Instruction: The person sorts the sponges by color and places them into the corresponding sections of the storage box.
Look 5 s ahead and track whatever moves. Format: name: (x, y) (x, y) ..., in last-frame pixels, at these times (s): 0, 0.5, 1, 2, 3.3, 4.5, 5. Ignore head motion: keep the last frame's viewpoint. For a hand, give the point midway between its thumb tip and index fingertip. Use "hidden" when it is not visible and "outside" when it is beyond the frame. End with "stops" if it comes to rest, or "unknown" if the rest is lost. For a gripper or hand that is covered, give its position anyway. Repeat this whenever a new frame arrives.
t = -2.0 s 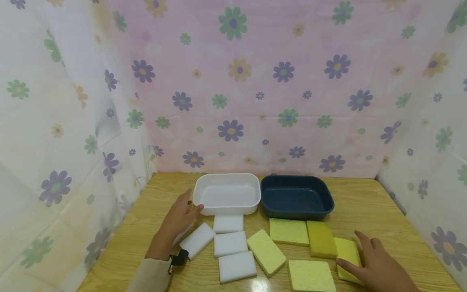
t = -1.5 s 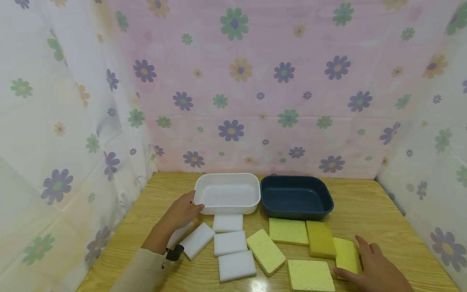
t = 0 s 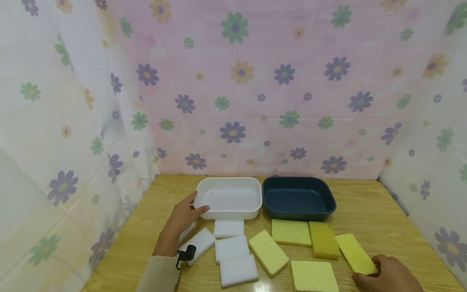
thin bright yellow sponge: (356, 255) (361, 244) (354, 223) (302, 187) (257, 188) (242, 199) (244, 202)
right hand: (357, 273) (365, 260) (360, 234) (311, 198) (265, 199) (250, 206) (249, 207)

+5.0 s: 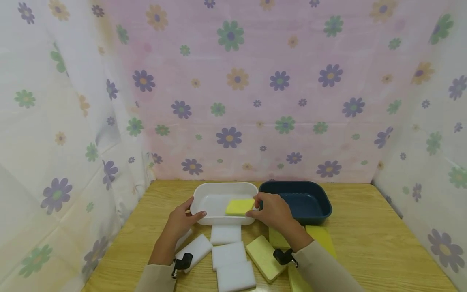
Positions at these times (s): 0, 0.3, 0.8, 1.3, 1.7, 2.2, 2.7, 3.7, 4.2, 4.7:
right hand: (246, 212) (246, 213) (246, 208) (259, 204) (280, 206) (302, 211) (334, 209) (327, 229) (325, 232) (326, 232)

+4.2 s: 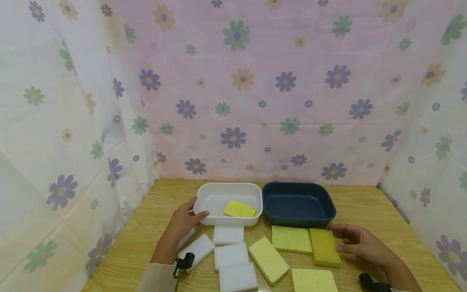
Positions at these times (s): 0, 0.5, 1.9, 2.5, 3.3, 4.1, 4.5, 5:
thick dark yellow sponge: (325, 247) (327, 250) (328, 256) (330, 256) (332, 257) (332, 250) (330, 244) (323, 220)
right hand: (330, 235) (330, 236) (330, 245) (330, 243) (331, 246) (335, 242) (333, 237) (326, 216)

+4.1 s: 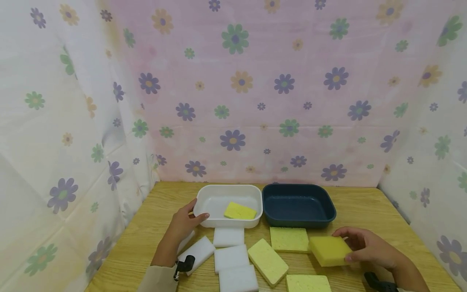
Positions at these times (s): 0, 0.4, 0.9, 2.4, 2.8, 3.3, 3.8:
thick dark yellow sponge: (331, 251) (328, 245) (320, 219) (282, 185) (274, 190) (260, 200) (253, 207)
right hand: (335, 243) (333, 238) (326, 217) (289, 188) (277, 192) (264, 201) (258, 207)

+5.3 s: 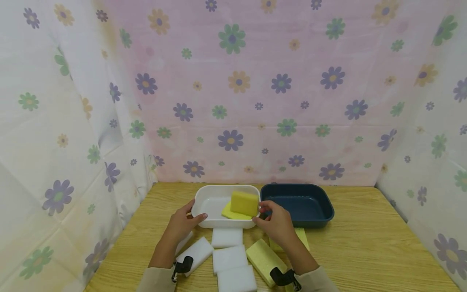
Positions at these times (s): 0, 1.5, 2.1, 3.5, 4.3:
thick dark yellow sponge: (244, 204) (230, 210) stops
right hand: (251, 211) (238, 225) (241, 220) (275, 249) (270, 267)

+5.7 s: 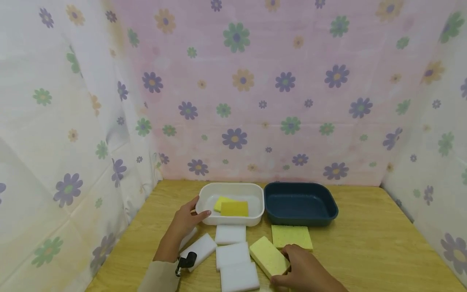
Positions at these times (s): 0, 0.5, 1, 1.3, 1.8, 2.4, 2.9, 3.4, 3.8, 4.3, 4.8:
pale yellow sponge: (269, 259) (269, 252) (268, 243) (267, 238) (266, 224) (258, 212) (252, 203) (245, 198) (242, 195) (236, 201) (236, 203)
right hand: (270, 267) (271, 261) (270, 248) (271, 243) (270, 231) (263, 217) (256, 208) (249, 202) (246, 198) (240, 203) (239, 205)

